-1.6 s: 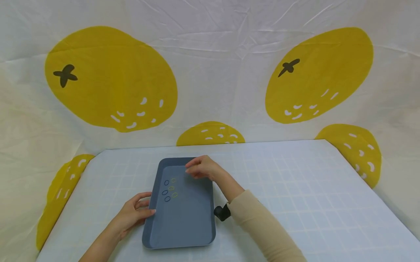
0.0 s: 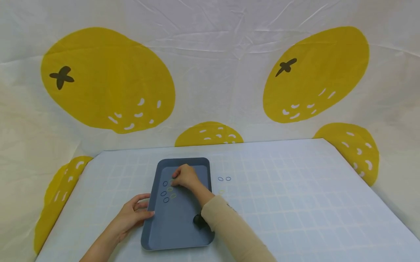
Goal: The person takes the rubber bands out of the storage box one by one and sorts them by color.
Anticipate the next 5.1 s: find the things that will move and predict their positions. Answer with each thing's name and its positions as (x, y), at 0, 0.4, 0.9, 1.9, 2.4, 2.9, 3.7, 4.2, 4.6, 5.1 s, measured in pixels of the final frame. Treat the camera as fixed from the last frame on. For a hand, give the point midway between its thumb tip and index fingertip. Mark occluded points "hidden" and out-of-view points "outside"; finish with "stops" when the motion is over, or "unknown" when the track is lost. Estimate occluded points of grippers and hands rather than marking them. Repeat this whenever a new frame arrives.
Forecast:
yellow rubber band: (171, 182) (172, 182) (171, 182) (170, 176) (169, 175) (173, 174) (198, 176) (218, 181) (227, 187) (231, 190)
right hand: (170, 183) (171, 184) (171, 184) (169, 178) (167, 177) (172, 176) (200, 177) (219, 182) (228, 187) (233, 192)

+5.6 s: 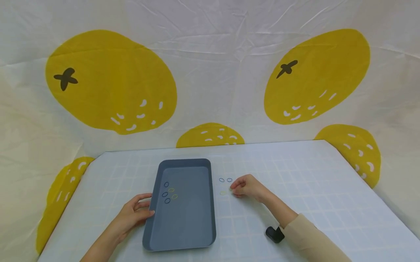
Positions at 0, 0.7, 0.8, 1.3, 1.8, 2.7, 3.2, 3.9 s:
right hand: (232, 193) (231, 194) (231, 194) (234, 184) (226, 173) (194, 169) (182, 174) (169, 181)

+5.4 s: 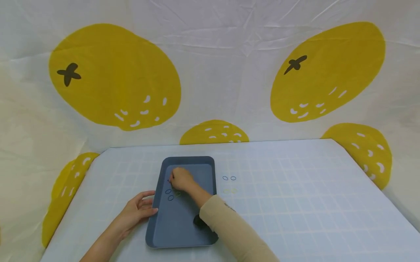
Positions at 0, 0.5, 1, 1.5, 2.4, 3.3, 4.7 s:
blue rubber band: (169, 180) (171, 172) (173, 167) (179, 167) (197, 165) (215, 165) (240, 177)
right hand: (169, 183) (171, 174) (173, 169) (180, 167) (197, 165) (217, 165) (242, 177)

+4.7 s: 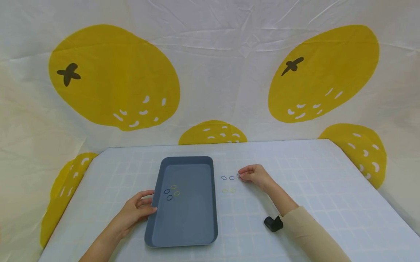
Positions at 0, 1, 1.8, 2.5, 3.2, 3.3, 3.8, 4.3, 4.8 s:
right hand: (240, 176) (240, 177) (236, 169) (211, 162) (185, 170) (182, 172) (174, 182) (174, 186) (172, 190)

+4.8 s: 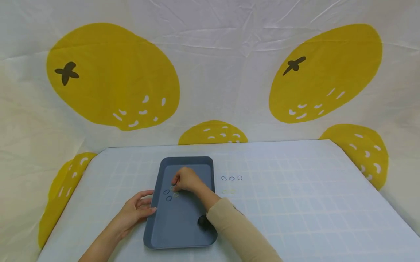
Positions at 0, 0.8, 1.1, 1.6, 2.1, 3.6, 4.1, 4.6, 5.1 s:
yellow rubber band: (173, 188) (172, 184) (173, 179) (173, 177) (178, 175) (208, 175) (222, 178) (233, 182) (239, 186)
right hand: (172, 190) (173, 186) (173, 181) (172, 178) (178, 176) (210, 176) (225, 178) (235, 182) (240, 186)

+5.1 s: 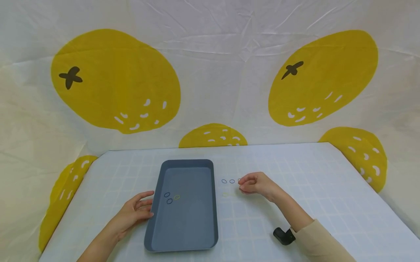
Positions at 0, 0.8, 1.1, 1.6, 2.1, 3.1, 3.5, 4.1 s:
right hand: (240, 188) (241, 194) (241, 194) (246, 189) (239, 179) (205, 171) (194, 176) (182, 180)

